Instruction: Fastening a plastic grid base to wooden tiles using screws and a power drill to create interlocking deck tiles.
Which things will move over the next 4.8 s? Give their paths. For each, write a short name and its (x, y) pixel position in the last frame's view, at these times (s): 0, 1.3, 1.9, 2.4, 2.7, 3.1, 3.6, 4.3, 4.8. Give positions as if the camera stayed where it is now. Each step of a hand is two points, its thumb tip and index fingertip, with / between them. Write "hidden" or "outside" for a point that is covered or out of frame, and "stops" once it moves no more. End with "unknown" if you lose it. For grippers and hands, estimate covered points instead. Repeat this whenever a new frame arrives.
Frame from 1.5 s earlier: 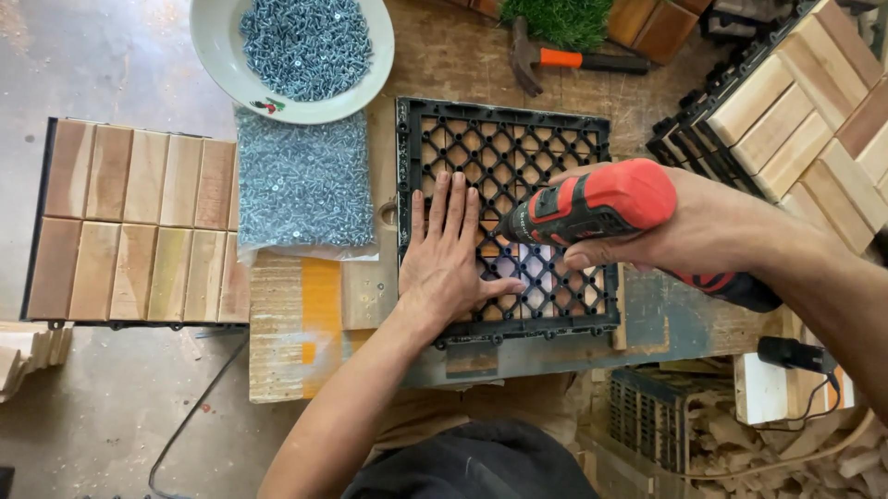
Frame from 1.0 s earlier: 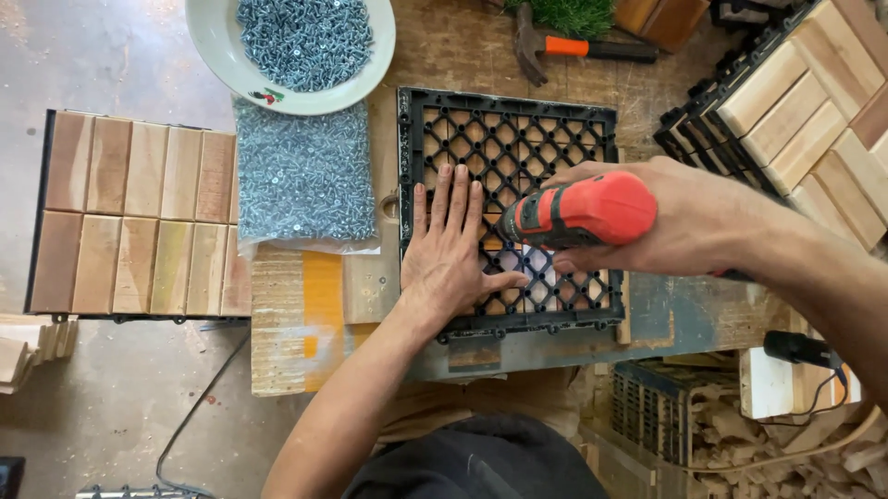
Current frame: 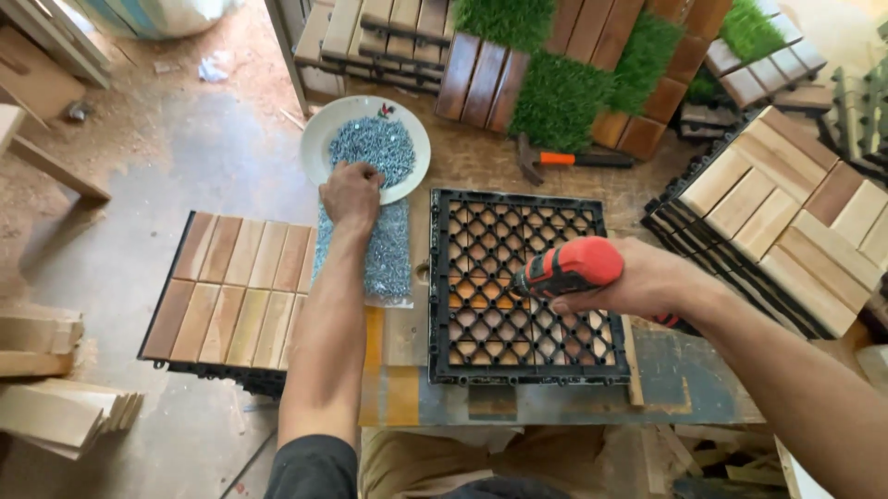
red and black cordless drill: (576, 270) (656, 421) (664, 364) (609, 339) (602, 328) (596, 328) (624, 336) (701, 397) (710, 398)
left hand: (382, 174)/(376, 174) (515, 323)/(523, 331) (535, 360)/(499, 287) (535, 371)/(494, 286) (536, 371)/(494, 285) (536, 369)/(494, 286) (372, 189)/(361, 178) (364, 167)/(362, 164) (494, 232)/(478, 239)
right hand: (547, 315)/(553, 274) (631, 462)/(644, 369) (639, 400)/(627, 369) (583, 376)/(578, 308) (574, 371)/(571, 322) (581, 377)/(566, 321) (612, 373)/(579, 305) (664, 399)/(677, 355) (667, 404)/(668, 412)

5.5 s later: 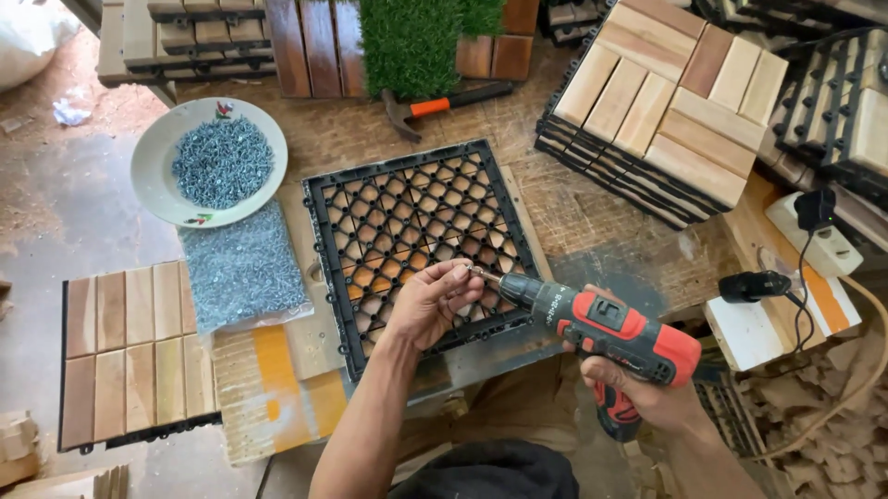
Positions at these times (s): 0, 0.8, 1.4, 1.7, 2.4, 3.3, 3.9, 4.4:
red and black cordless drill: (613, 333) (560, 264) (499, 234) (488, 233) (487, 219) (483, 240) (567, 267) (615, 308)
small silver screw: (475, 270) (446, 266) hidden hidden hidden hidden hidden hidden
small silver screw: hidden hidden hidden hidden hidden hidden (433, 238) (490, 254)
left hand: (464, 273)/(472, 265) (404, 241)/(409, 237) (402, 248)/(404, 235) (401, 248)/(400, 236) (406, 251)/(411, 242) (399, 248)/(402, 241) (414, 240)/(427, 242) (476, 241)/(491, 254)
right hand: (589, 362)/(597, 285) (531, 302)/(526, 247) (472, 280)/(471, 248) (464, 286)/(467, 234) (483, 272)/(453, 242) (481, 291)/(461, 250) (548, 314)/(536, 255) (589, 353)/(594, 273)

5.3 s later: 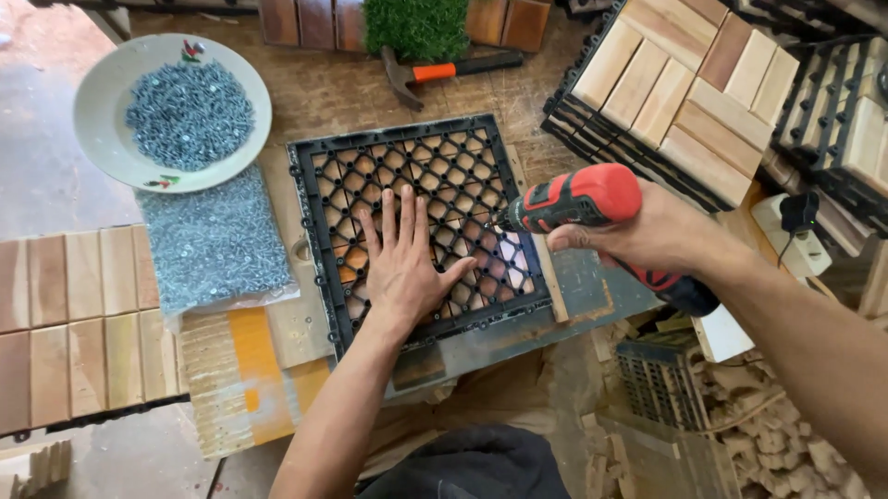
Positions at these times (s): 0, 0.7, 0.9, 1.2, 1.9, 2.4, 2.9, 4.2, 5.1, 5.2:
small silver screw: hidden hidden hidden hidden hidden (388, 196) (471, 203) (432, 232) (538, 151) (549, 157)
left hand: (479, 262)/(420, 199) (479, 263)/(422, 200) (388, 200)/(370, 181) (228, 150)/(202, 156) (249, 176)/(252, 159) (365, 195)/(377, 188) (427, 208)/(418, 206) (438, 229)/(429, 218) (415, 220)/(408, 211) (415, 219)/(407, 211)
right hand: (543, 245)/(573, 244) (523, 254)/(518, 197) (535, 258)/(512, 208) (551, 267)/(522, 216) (440, 258)/(442, 243) (517, 309)/(524, 286) (565, 259)/(567, 198) (534, 247)/(543, 251) (573, 269)/(570, 218) (569, 265)/(568, 218)

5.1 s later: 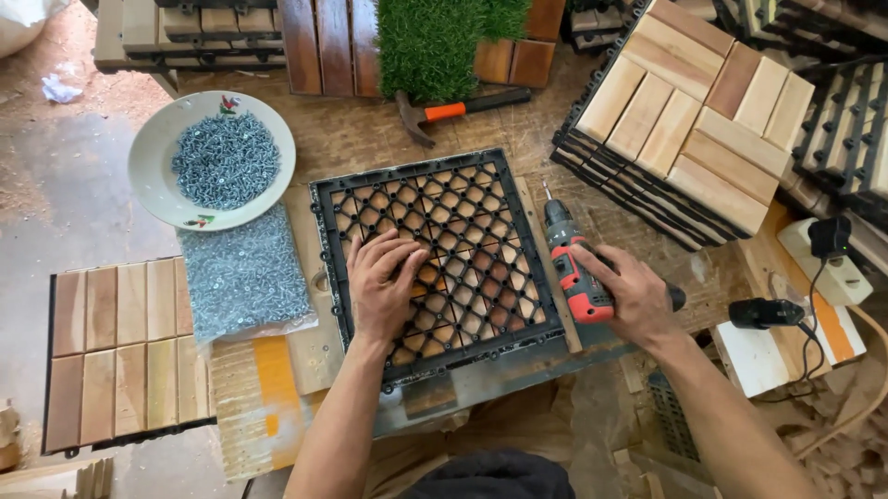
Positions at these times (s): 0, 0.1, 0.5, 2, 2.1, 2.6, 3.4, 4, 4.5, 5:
red and black cordless drill: (583, 277) (582, 275) (577, 280) (583, 246) stops
left hand: (425, 252)/(418, 244) (425, 252)/(418, 244) (408, 254)/(403, 248) (383, 294)/(382, 286) (363, 277)/(357, 264) (336, 321)/(309, 286) (406, 390)/(365, 334) (407, 395)/(361, 342) (407, 391)/(362, 346) (408, 393)/(363, 349)
right hand: (583, 300)/(579, 249) (581, 295)/(578, 248) (605, 313)/(567, 245) (606, 268)/(565, 227) (597, 267)/(551, 224) (527, 304)/(537, 239) (478, 386)/(461, 309) (480, 371)/(464, 310) (487, 360)/(460, 315) (510, 379)/(507, 304)

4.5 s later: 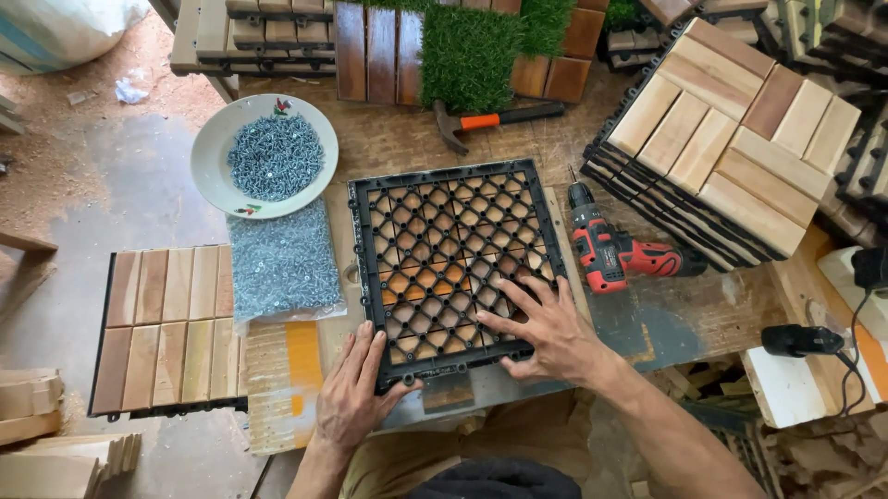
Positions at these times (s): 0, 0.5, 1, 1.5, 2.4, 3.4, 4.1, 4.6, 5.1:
wooden deck tile with black plastic grid base: (458, 266) (458, 266) (458, 266) (459, 286) (461, 286) (473, 280) (459, 280) stops
left hand: (421, 384)/(382, 335) (422, 386)/(383, 338) (416, 397)/(384, 356) (419, 406)/(383, 364) (418, 406)/(369, 359) (419, 401)/(367, 350) (415, 396)/(379, 362) (506, 436)/(496, 395) (503, 448)/(495, 400)
right hand: (502, 361)/(478, 313) (524, 382)/(524, 305) (557, 362)/(547, 343) (555, 373)/(544, 345) (562, 372)/(558, 335) (575, 346)/(580, 305) (506, 392)/(496, 312) (508, 383)/(489, 315) (556, 348)/(518, 311)

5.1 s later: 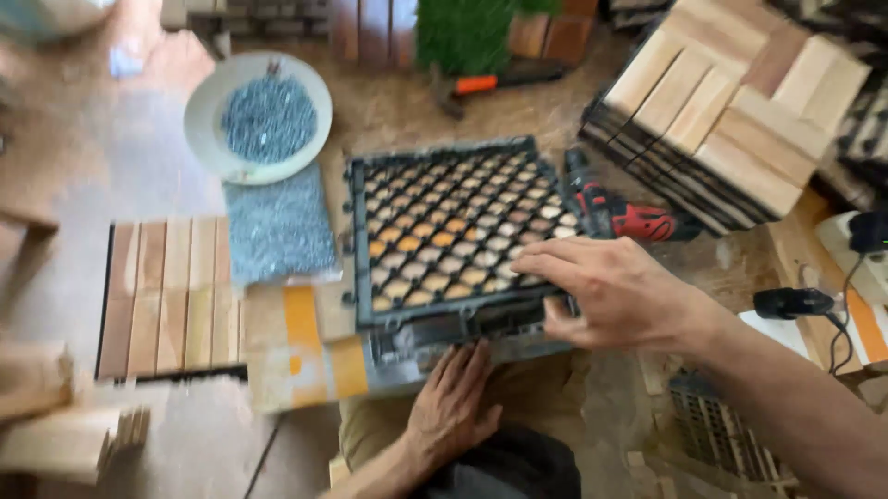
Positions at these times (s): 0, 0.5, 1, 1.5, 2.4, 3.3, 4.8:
wooden deck tile with black plastic grid base: (458, 233) (454, 250) (459, 245) (467, 243) (460, 81) (452, 179) (486, 163)
left hand: (498, 407)/(491, 360) (501, 409)/(495, 385) (426, 365)/(415, 301) (430, 343)/(403, 290) (392, 129)/(344, 103) (380, 207)/(359, 213) (390, 218)/(385, 205)
right hand: (549, 302)/(513, 266) (521, 362)/(492, 296) (523, 344)/(513, 291) (561, 315)/(565, 263) (511, 129)/(528, 105) (540, 202)/(538, 201) (552, 220)/(555, 199)

